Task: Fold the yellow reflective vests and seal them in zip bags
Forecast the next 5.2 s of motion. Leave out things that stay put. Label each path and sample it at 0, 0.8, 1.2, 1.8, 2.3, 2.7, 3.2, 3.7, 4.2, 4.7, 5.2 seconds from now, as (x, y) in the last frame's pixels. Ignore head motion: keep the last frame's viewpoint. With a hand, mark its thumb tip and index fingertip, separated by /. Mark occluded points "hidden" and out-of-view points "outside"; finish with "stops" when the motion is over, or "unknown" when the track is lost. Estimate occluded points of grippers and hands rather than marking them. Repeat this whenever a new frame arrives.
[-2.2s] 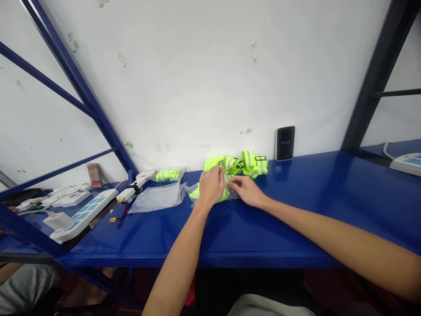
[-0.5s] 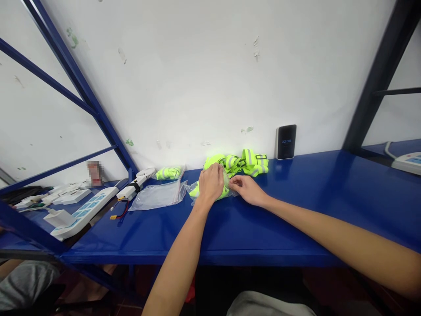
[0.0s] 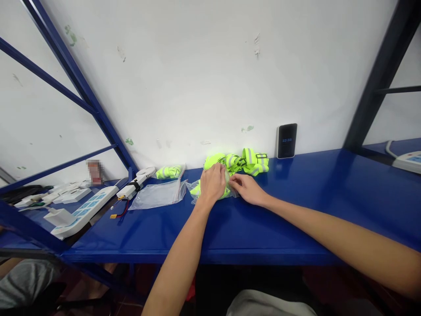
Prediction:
yellow vest in a zip bag: (212, 190) (212, 188) (212, 186) (218, 188) (189, 156) (191, 168) stops
yellow reflective vest: (215, 161) (215, 161) (215, 161) (215, 161) (215, 161) (213, 163) (212, 163) (211, 164) (207, 128) (221, 173) (239, 185)
left hand: (223, 170)/(224, 170) (218, 167)/(219, 168) (217, 165)/(219, 167) (229, 169)/(230, 170) (198, 167)/(196, 159) (204, 179)/(204, 172) (209, 184)/(209, 176) (209, 184)/(209, 177) (206, 181)/(205, 179) (207, 176)/(210, 176) (208, 178)/(216, 178)
right hand: (229, 182)/(231, 188) (231, 189)/(231, 190) (228, 180)/(228, 185) (233, 175)/(232, 181) (197, 143)/(200, 147) (220, 158)/(218, 151) (220, 167)/(210, 160) (215, 165)/(209, 162) (216, 127)/(214, 125) (236, 175)/(227, 170) (241, 177)/(235, 176)

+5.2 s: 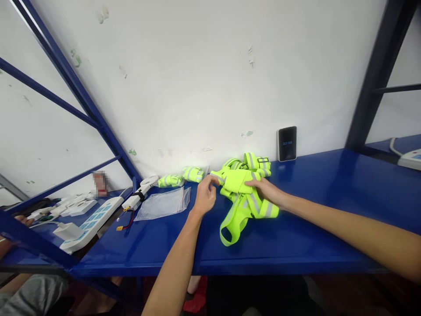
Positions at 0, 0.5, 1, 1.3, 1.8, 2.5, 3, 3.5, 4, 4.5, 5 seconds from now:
yellow reflective vest: (241, 195) (247, 209) (255, 220) (258, 222) (257, 222) (252, 226) (250, 224) (253, 224) (255, 225) (254, 226) (253, 228)
left hand: (211, 187)/(218, 186) (235, 196)/(235, 183) (229, 187)/(232, 184) (219, 178)/(229, 189) (233, 197)/(229, 175) (225, 179)/(231, 181) (228, 180)/(226, 175) (227, 184)/(230, 178) (235, 185)/(225, 172) (231, 183)/(231, 179) (233, 186)/(226, 175)
right hand: (243, 184)/(238, 183) (243, 180)/(236, 176) (247, 208)/(234, 184) (242, 184)/(239, 186) (244, 180)/(243, 177) (241, 189)/(240, 181) (242, 186)/(240, 183) (243, 187)/(241, 172) (242, 185)/(243, 170) (241, 184)/(241, 182) (239, 191)/(238, 183)

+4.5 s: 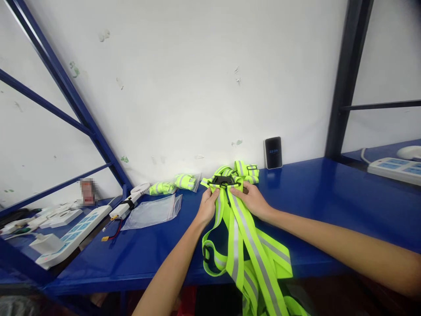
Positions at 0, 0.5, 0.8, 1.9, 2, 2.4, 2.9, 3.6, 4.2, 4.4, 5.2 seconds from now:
yellow reflective vest: (239, 229) (237, 232) (239, 231) (241, 233) (241, 233) (244, 234) (241, 233) (242, 227) (241, 227) (241, 227) (234, 214)
left hand: (221, 189)/(222, 186) (223, 192)/(217, 182) (217, 192)/(221, 183) (224, 196)/(224, 191) (225, 198)/(224, 192) (225, 200)/(224, 188) (228, 196)/(227, 186) (233, 198)/(236, 192) (227, 199)/(225, 189) (224, 205)/(226, 193) (228, 199)/(226, 188)
right hand: (230, 190)/(231, 188) (228, 197)/(227, 189) (231, 193)/(230, 183) (239, 178)/(223, 191) (239, 178)/(224, 191) (238, 191)/(232, 182) (233, 194)/(231, 182) (240, 187)/(233, 185) (233, 195)/(226, 185) (233, 186)/(225, 185) (234, 193)/(233, 172)

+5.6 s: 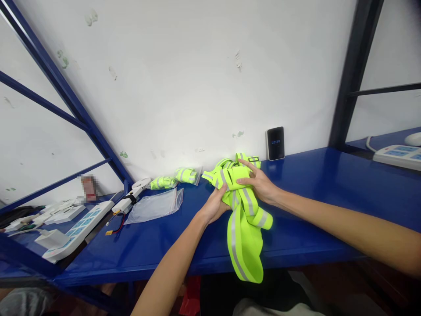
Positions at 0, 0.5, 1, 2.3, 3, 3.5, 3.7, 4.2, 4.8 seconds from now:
yellow reflective vest: (241, 204) (240, 203) (233, 198) (223, 208) (223, 214) (222, 210) (225, 210) (224, 213) (224, 215)
left hand: (227, 184)/(234, 178) (233, 189)/(234, 181) (220, 179)/(233, 178) (213, 220)/(228, 205) (207, 242)/(213, 223) (211, 192)/(213, 197) (216, 192)/(216, 203) (223, 190)/(223, 197) (212, 183)/(214, 182)
right hand: (237, 181)/(237, 160) (237, 190)/(232, 166) (234, 186)/(231, 173) (246, 205)/(228, 204) (232, 215)/(219, 205) (231, 221)/(217, 189) (229, 203)/(217, 190) (227, 209)/(215, 197) (229, 232)/(216, 194)

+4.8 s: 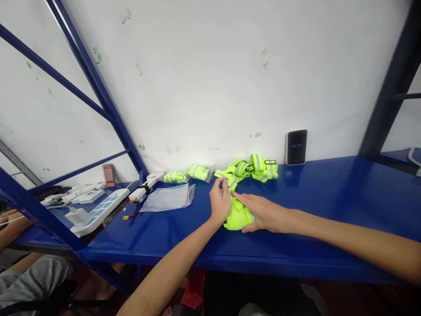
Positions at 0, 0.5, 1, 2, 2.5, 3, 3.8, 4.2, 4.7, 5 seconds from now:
yellow reflective vest: (237, 214) (234, 211) (247, 193) (242, 201) (243, 200) (242, 206) (245, 201) (247, 190) (251, 188) (254, 184)
clear zip bag: (168, 197) (168, 197) (168, 197) (167, 198) (189, 188) (228, 194) (218, 183) (213, 179) (216, 177) (221, 181)
left hand: (227, 181)/(229, 180) (211, 179)/(215, 179) (191, 180)/(193, 180) (187, 194)/(185, 189) (203, 183)/(205, 176) (237, 185)/(240, 188) (231, 183)/(236, 176) (227, 180)/(231, 177) (236, 189)/(241, 177) (244, 199)/(243, 173)
right hand: (242, 232)/(230, 192) (242, 230)/(227, 193) (247, 209)/(245, 184) (244, 213)/(241, 191) (245, 215)/(241, 191) (251, 218)/(238, 194) (249, 217)/(243, 190) (247, 203)/(246, 178) (245, 196)/(246, 179) (249, 192)/(250, 164)

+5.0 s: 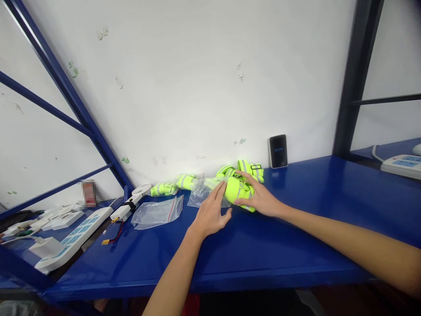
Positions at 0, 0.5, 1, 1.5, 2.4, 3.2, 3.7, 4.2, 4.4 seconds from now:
yellow reflective vest: (239, 192) (235, 205) (236, 206) (238, 210) (232, 202) (215, 209) (214, 210) (207, 210) (207, 207)
clear zip bag: (206, 193) (203, 203) (201, 206) (205, 210) (212, 205) (217, 207) (218, 209) (211, 209) (209, 205)
left hand: (232, 209)/(229, 182) (236, 228)/(225, 185) (240, 225)/(229, 189) (246, 230)/(234, 192) (245, 221)/(235, 189) (228, 189)/(231, 186) (231, 192)/(225, 193) (223, 190)/(220, 189) (223, 188)/(220, 188)
right hand: (236, 202)/(235, 172) (237, 221)/(229, 201) (240, 221)/(230, 202) (234, 199)/(232, 200) (233, 200)/(236, 196) (230, 204)/(224, 205) (234, 190)/(239, 198) (227, 203)/(229, 204) (228, 200)/(230, 204)

